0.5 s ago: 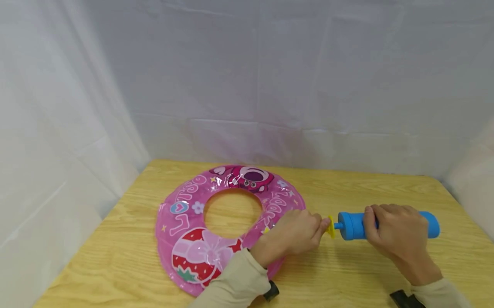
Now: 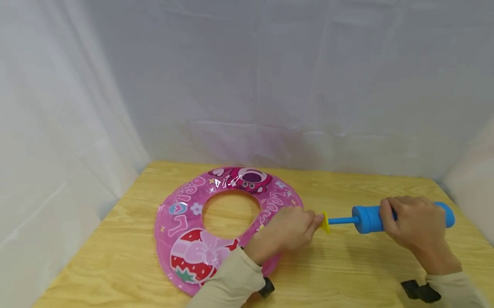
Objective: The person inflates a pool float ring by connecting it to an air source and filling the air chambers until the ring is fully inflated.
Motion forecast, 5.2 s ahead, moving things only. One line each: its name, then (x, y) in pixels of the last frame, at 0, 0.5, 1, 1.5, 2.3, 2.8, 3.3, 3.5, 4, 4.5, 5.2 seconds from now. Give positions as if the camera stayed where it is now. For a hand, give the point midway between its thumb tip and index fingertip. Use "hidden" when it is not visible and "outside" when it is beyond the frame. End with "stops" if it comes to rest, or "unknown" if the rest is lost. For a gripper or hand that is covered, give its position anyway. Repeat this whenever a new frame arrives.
blue hand pump with yellow nozzle: (372, 219) (392, 220) (377, 219) (361, 217) (352, 216) (366, 214) (381, 213) (385, 212) (392, 213) (400, 212) (391, 213)
right hand: (375, 206) (405, 207) (386, 211) (358, 207) (346, 203) (363, 199) (386, 195) (392, 193) (405, 193) (416, 195) (406, 200)

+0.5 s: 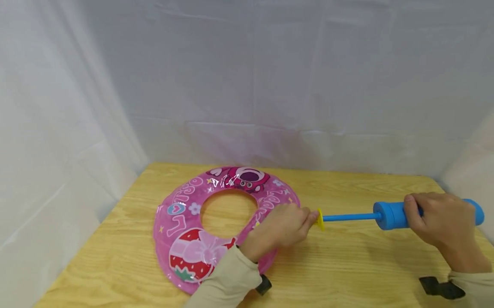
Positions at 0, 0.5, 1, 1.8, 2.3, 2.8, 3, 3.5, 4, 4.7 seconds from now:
blue hand pump with yellow nozzle: (387, 216) (372, 215) (356, 213) (348, 213) (362, 211) (376, 209) (380, 208) (387, 209) (394, 208) (386, 209)
right hand: (400, 203) (381, 207) (354, 203) (342, 200) (359, 196) (381, 191) (387, 189) (400, 189) (410, 191) (401, 196)

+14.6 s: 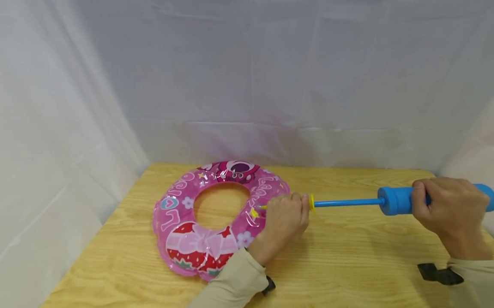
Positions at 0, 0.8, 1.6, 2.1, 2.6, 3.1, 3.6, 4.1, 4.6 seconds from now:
blue hand pump with yellow nozzle: (387, 201) (364, 198) (337, 191) (339, 191) (359, 193) (383, 198) (389, 197) (369, 198) (351, 195)
right hand: (412, 194) (378, 190) (336, 180) (340, 179) (370, 181) (406, 190) (412, 187) (387, 191) (360, 187)

